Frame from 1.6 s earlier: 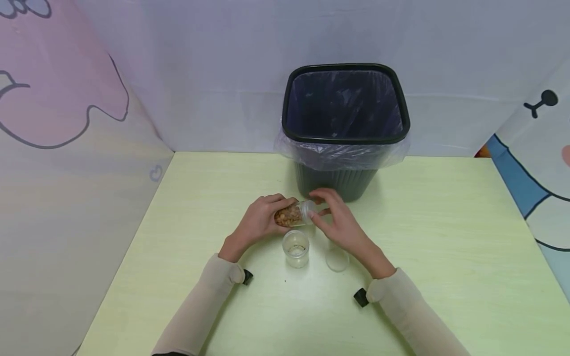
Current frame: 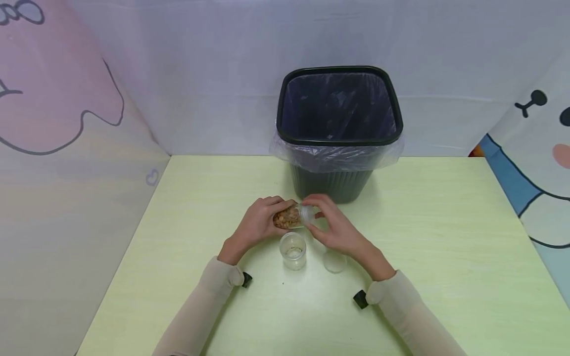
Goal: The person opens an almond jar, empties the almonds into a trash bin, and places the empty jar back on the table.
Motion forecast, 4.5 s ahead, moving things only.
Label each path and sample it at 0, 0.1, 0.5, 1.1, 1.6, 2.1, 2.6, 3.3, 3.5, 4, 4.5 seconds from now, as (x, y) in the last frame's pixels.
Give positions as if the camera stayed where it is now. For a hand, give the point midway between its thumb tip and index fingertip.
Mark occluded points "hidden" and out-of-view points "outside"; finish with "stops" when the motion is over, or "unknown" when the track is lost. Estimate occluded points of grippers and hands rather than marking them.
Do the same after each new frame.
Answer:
translucent plastic jar lid: (306, 215) (307, 214) (308, 212) (307, 214) (307, 213) (309, 213) (311, 213) (312, 212) (312, 213) (317, 218) (319, 226)
right hand: (303, 215) (304, 213) (305, 208) (302, 215) (304, 211) (305, 210) (305, 212) (304, 212) (305, 213) (313, 220) (315, 224)

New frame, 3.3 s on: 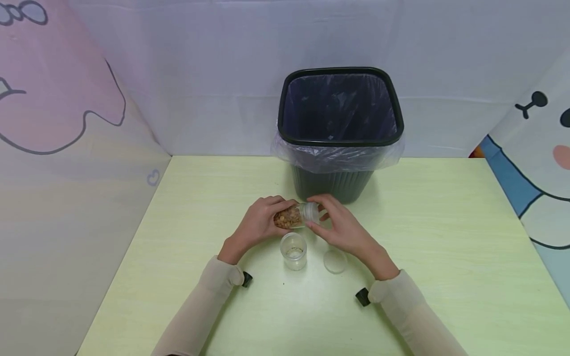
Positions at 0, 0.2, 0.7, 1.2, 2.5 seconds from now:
clear jar of almonds: (290, 217) (291, 217) (290, 215) (287, 212) (274, 195)
translucent plastic jar lid: (313, 213) (313, 213) (318, 219) (320, 226) (322, 231)
left hand: (294, 219) (294, 219) (291, 217) (286, 214) (276, 200)
right hand: (305, 213) (306, 214) (314, 220) (316, 224) (345, 207)

